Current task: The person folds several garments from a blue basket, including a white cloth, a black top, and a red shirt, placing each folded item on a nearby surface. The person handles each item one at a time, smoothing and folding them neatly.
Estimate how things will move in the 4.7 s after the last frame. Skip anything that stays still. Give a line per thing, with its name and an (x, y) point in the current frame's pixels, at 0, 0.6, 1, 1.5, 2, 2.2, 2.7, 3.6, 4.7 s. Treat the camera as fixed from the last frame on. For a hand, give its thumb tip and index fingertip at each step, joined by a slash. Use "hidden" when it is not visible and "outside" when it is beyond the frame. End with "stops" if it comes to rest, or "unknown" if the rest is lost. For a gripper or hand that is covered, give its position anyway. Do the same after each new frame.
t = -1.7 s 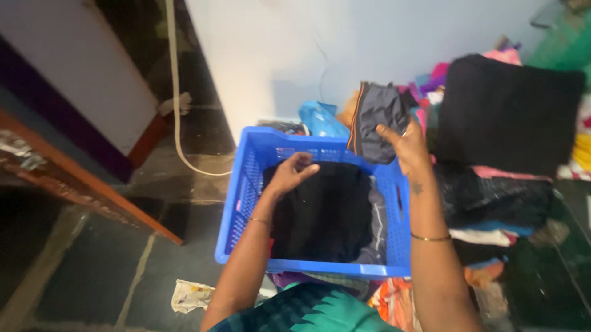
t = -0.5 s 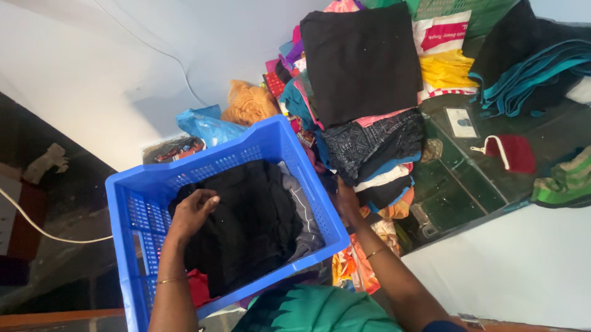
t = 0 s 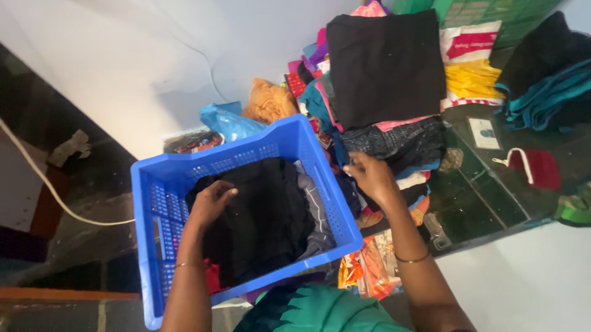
left hand: (235, 192)/(230, 187) (224, 206)/(216, 201) (222, 211)/(213, 209) (228, 211)/(220, 207) (230, 211)/(221, 208) (230, 211)/(221, 207) (229, 210)/(221, 206) (232, 208)/(223, 204) (234, 209)/(225, 204)
right hand: (345, 168)/(352, 154) (234, 216)/(228, 198) (269, 258)/(237, 233) (269, 270)/(230, 240) (268, 258)/(235, 245) (265, 255)/(231, 246) (276, 267)/(234, 247) (255, 277)/(236, 282) (269, 273)/(229, 274)

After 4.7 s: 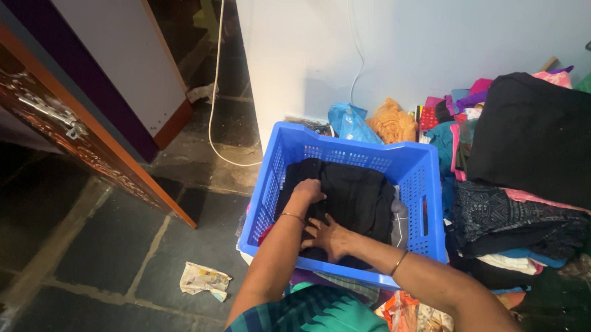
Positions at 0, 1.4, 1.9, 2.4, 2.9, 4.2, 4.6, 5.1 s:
black garment: (343, 207) (336, 213) (335, 212) (337, 213) (339, 214) stops
left hand: (325, 198)/(317, 190) (300, 159)/(291, 164) (311, 176)/(303, 174) (319, 183)/(314, 180) (326, 189)/(329, 155) (325, 184)/(323, 167) (301, 174)/(302, 164) (333, 188)/(335, 175)
right hand: (333, 267)/(300, 247) (339, 196)/(330, 174) (358, 183)/(373, 170) (357, 184)/(377, 169) (351, 181)/(357, 166) (341, 191)/(337, 173) (345, 192)/(330, 178) (346, 188)/(339, 175)

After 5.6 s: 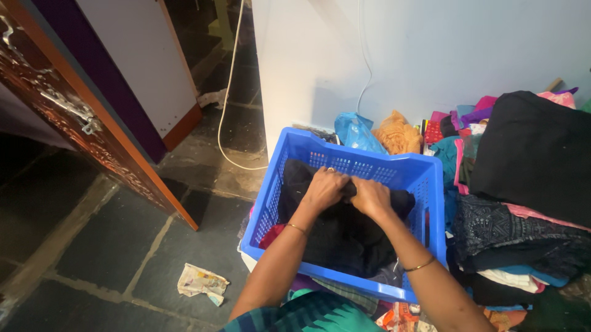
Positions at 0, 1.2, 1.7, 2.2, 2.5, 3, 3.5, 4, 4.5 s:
black garment: (344, 223) (351, 176) (356, 169) (361, 166) (361, 163) (341, 168) (340, 165) (338, 151) (342, 151)
left hand: (341, 189)/(344, 182) (285, 141)/(306, 139) (288, 144)/(318, 152) (323, 178)/(325, 160) (322, 166)/(322, 153) (312, 159)/(311, 152) (305, 154)/(308, 156) (302, 144)/(324, 143) (331, 157)/(328, 146)
right hand: (347, 198)/(351, 180) (391, 156)/(395, 143) (404, 150)/(415, 141) (409, 149)/(421, 141) (407, 147)/(423, 139) (346, 172)/(353, 155) (326, 236)/(339, 165) (330, 187)/(354, 150) (336, 181)/(347, 171)

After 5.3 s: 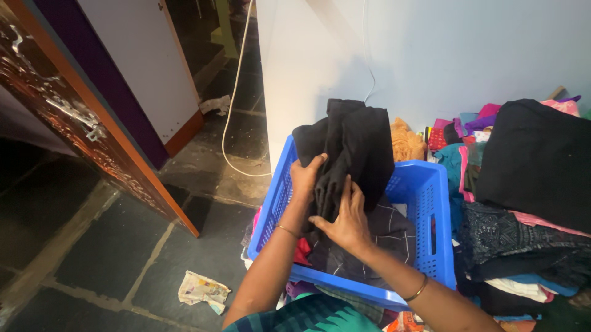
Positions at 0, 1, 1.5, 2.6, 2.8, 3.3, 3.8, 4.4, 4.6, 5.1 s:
black garment: (345, 157) (347, 162) (364, 167) (352, 169) (352, 169) (351, 169) (351, 169) (359, 172) (372, 172) (371, 171)
left hand: (323, 156)/(322, 155) (332, 172)/(320, 145) (321, 173)/(319, 146) (318, 164)/(297, 147) (319, 163)/(296, 152) (325, 161)/(312, 148) (324, 155)/(313, 159) (320, 152)/(322, 164) (313, 150)/(316, 165) (347, 168)/(338, 160)
right hand: (312, 220)/(351, 177) (350, 187)/(363, 168) (397, 172)/(416, 152) (386, 172)/(417, 144) (384, 172)/(405, 148) (384, 171)/(397, 153) (386, 172)/(398, 151) (412, 167)/(451, 146) (447, 172)/(489, 155) (376, 170)/(386, 153)

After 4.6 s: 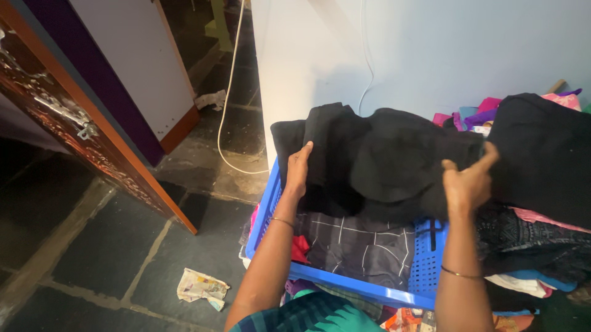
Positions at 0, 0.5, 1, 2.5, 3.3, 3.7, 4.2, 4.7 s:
left hand: (310, 144)/(313, 159) (345, 162)/(335, 154) (360, 179)/(367, 166) (356, 172)/(338, 145) (346, 163)/(347, 151) (356, 172)/(348, 157) (344, 163)/(341, 158) (347, 169)/(349, 153)
right hand: (445, 165)/(487, 148) (374, 164)/(384, 146) (375, 167)/(380, 153) (362, 171)/(366, 157) (368, 168)/(373, 165) (368, 171)/(375, 158) (347, 182)/(356, 158) (366, 176)/(384, 151)

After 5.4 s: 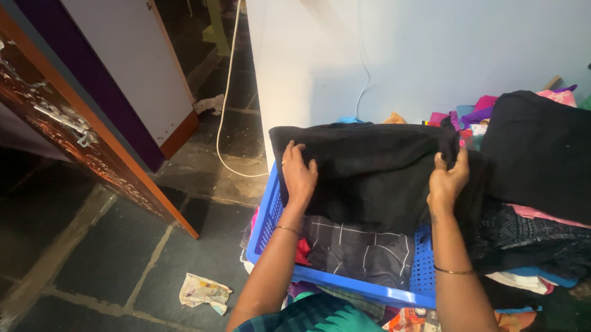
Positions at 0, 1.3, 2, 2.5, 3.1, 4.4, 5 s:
black garment: (374, 173) (374, 184) (372, 187) (380, 187) (387, 179) (363, 183) (360, 181)
left hand: (312, 161)/(301, 145) (333, 178)/(335, 150) (342, 192)/(349, 188) (318, 171)/(315, 162) (289, 189)/(286, 182) (264, 167)/(262, 145) (278, 163)/(272, 155)
right hand: (436, 154)/(458, 138) (383, 189)/(384, 176) (370, 254)/(358, 238) (449, 197)/(458, 174) (454, 150)/(462, 140) (459, 152)/(463, 144) (411, 157)/(414, 150)

